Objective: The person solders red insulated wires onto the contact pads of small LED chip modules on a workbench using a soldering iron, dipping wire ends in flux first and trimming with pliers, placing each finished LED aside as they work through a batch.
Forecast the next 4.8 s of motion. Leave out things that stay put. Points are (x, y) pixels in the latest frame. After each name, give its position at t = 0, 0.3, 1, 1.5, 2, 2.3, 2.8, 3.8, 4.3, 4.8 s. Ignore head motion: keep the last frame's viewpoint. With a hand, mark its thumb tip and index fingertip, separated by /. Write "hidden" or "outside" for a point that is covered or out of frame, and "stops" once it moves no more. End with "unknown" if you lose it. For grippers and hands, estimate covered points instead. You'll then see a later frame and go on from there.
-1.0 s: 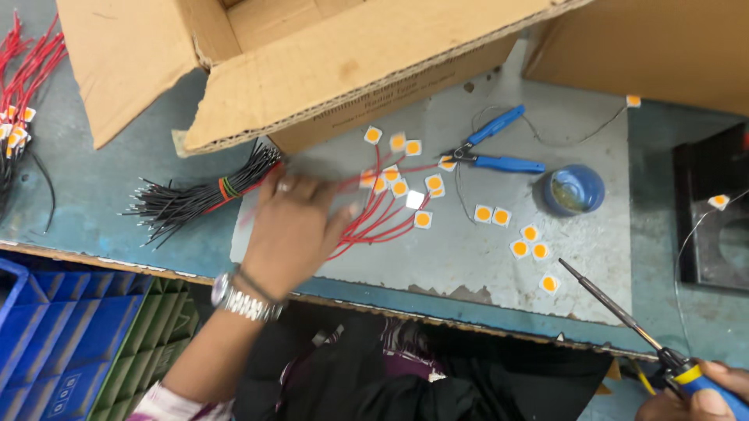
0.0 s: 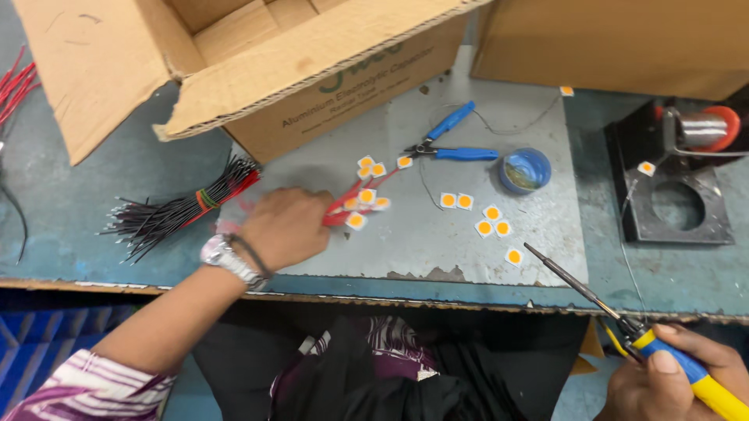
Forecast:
bunch of LED chips with red wires: (336, 210) (295, 220) (310, 241) (296, 253) (298, 253) (316, 250) (316, 251) (481, 95) (464, 119) (464, 122)
yellow and blue soldering iron: (644, 340) (648, 371) (510, 278) (378, 198) (385, 202) (394, 206) (394, 213) outside outside outside
left hand: (316, 222)/(318, 212) (285, 239)/(286, 227) (307, 260)/(304, 239) (284, 265)/(286, 250) (278, 262)/(282, 254) (314, 261)/(319, 249) (316, 264)/(327, 241) (522, 106)/(523, 103) (471, 144)/(487, 115) (382, 393)/(401, 366)
right hand: (664, 363)/(655, 358) (671, 388)/(665, 385) (496, 311)/(507, 284) (378, 235)/(378, 201) (379, 249)/(384, 208) (379, 253)/(392, 211) (384, 272)/(389, 222) (714, 360)/(748, 336) outside outside

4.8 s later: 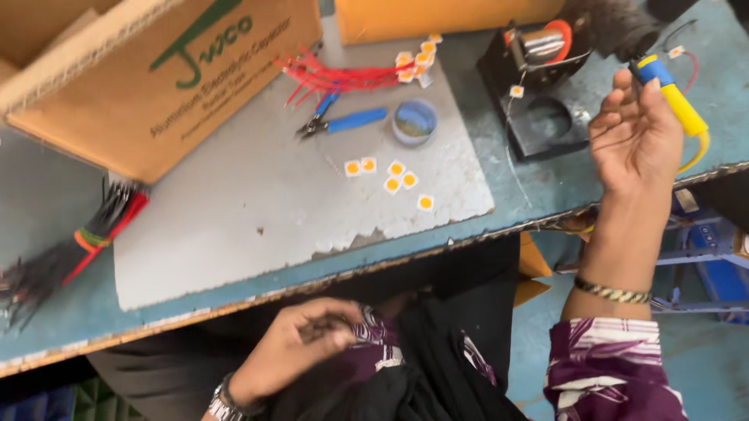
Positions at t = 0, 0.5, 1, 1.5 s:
yellow and blue soldering iron: (651, 70) (630, 152) hidden hidden
left hand: (343, 334)/(357, 308) (212, 302)/(229, 280) (206, 305)/(226, 289) (204, 310)/(224, 287)
right hand: (653, 82)/(642, 79) (418, 235)/(441, 185) (378, 279)/(375, 219) (381, 247)/(397, 185)

